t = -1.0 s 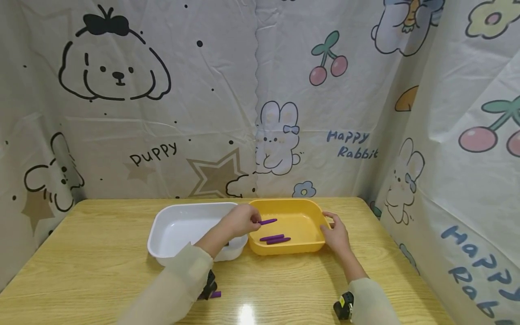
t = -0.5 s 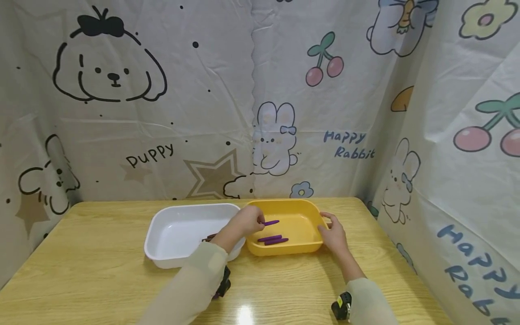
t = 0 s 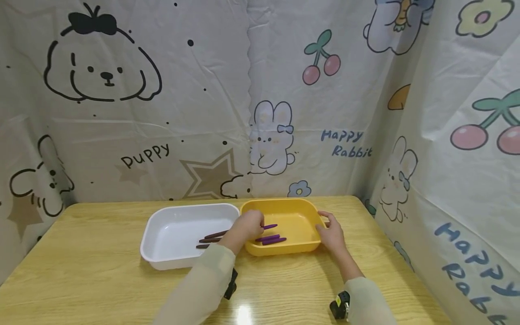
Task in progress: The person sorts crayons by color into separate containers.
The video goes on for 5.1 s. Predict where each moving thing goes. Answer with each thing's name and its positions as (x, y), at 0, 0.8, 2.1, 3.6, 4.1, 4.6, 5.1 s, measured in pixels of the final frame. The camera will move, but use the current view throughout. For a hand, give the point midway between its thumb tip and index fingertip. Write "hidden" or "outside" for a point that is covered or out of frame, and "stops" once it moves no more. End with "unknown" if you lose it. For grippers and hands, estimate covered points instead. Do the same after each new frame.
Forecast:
left hand: (262, 228) (260, 230) (260, 230) (224, 266) (212, 284) (207, 294) (207, 297)

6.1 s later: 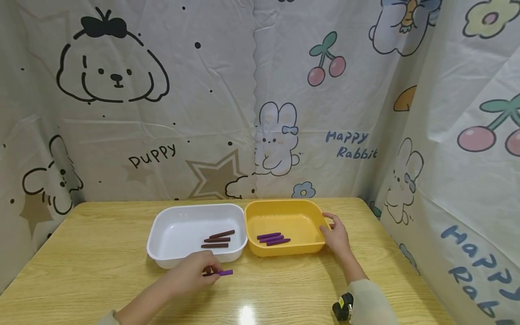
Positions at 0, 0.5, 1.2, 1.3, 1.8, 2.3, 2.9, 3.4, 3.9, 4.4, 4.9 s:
purple crayon: (219, 273) (228, 254) (248, 233) (252, 231) (263, 223) (268, 223) (270, 226) (271, 228) (271, 231) stops
left hand: (222, 272) (231, 254) (250, 234) (253, 232) (263, 224) (267, 224) (268, 228) (267, 229) (265, 230) (270, 224) (262, 216)

